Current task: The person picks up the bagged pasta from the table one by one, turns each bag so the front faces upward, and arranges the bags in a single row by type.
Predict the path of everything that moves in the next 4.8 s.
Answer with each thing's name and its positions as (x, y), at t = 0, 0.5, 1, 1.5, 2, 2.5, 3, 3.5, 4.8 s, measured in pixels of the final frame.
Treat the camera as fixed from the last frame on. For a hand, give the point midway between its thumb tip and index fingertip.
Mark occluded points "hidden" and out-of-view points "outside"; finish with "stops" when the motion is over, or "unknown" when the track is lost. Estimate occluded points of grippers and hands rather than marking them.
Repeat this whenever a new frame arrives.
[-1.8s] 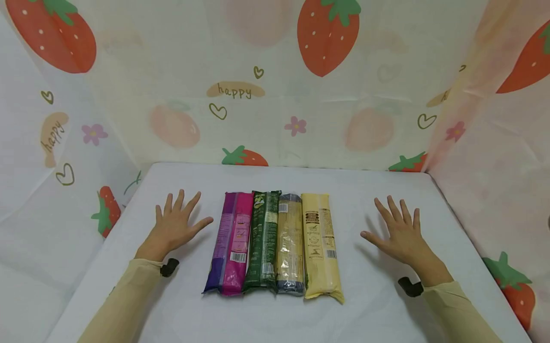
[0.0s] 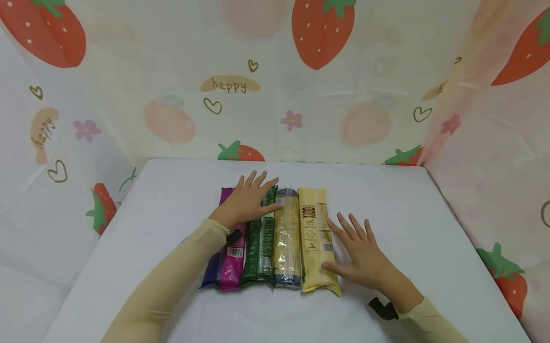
yellow pasta bag: (317, 237) (317, 237) (317, 237) (317, 237) (317, 238) (319, 236) (317, 228) (315, 224) (325, 217)
right hand: (318, 238) (311, 246) (308, 253) (307, 257) (310, 254) (314, 253) (316, 247) (316, 243) (331, 226)

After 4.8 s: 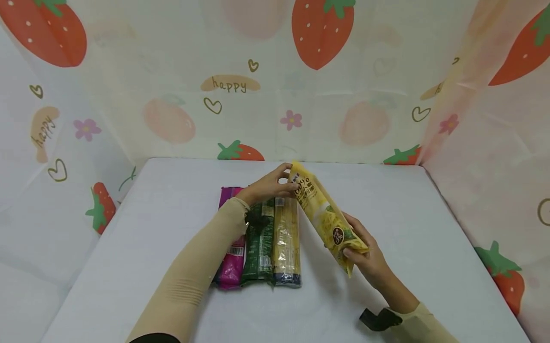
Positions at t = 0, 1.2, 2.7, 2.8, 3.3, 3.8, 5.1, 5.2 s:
yellow pasta bag: (325, 215) (318, 211) (338, 210) stops
left hand: (293, 175) (300, 178) (326, 191) (326, 192) (324, 194) (308, 187) (289, 194) (288, 194)
right hand: (331, 225) (324, 230) (340, 222) (341, 222) (341, 223) (334, 225) (282, 257) (280, 257)

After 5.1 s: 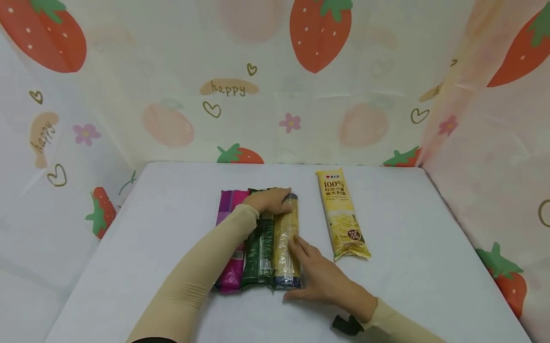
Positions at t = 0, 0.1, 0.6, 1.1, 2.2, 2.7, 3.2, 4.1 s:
clear spaghetti bag with blue ends: (286, 239) (286, 239) (286, 239) (290, 239) (296, 227) (297, 225) (297, 223) (292, 221)
left hand: (288, 196) (288, 197) (288, 198) (287, 196) (278, 186) (275, 186) (275, 184) (275, 178)
right hand: (282, 261) (280, 260) (279, 257) (287, 257) (302, 247) (303, 243) stops

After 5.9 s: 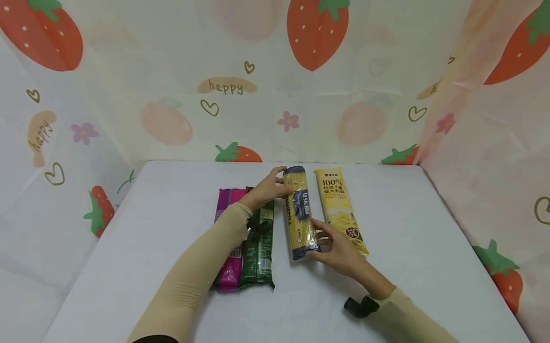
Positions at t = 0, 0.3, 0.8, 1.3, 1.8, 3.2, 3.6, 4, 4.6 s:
left hand: (286, 177) (288, 179) (291, 180) (292, 182) (291, 182) (262, 190) (259, 193) stops
right hand: (303, 232) (304, 229) (305, 229) (306, 228) (304, 227) (277, 236) (261, 249) (253, 254) (253, 255)

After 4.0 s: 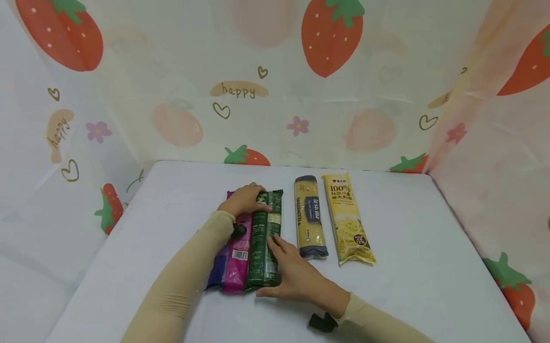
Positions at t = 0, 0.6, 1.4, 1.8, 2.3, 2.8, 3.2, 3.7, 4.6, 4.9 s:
green pasta bag with red label: (265, 239) (265, 240) (270, 240) (273, 235) (274, 230) (278, 228) (277, 224) (279, 220) stops
left hand: (266, 198) (267, 199) (268, 197) (269, 190) (259, 178) (263, 186) (263, 185) (263, 181) stops
right hand: (260, 256) (260, 258) (266, 256) (273, 251) (277, 245) (282, 240) (283, 237) (283, 232) (288, 234) (288, 232)

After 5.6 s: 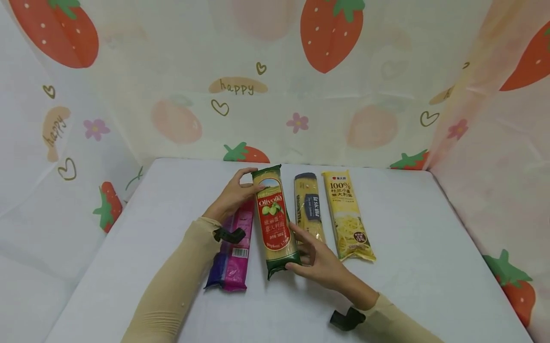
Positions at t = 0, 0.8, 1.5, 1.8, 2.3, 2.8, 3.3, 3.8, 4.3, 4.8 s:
left hand: (258, 177) (268, 179) (271, 181) (272, 183) (272, 184) (262, 182) (244, 189) (239, 195) stops
right hand: (283, 237) (274, 229) (275, 226) (275, 227) (276, 231) (275, 234) (258, 241) (240, 258) (231, 264) (229, 265)

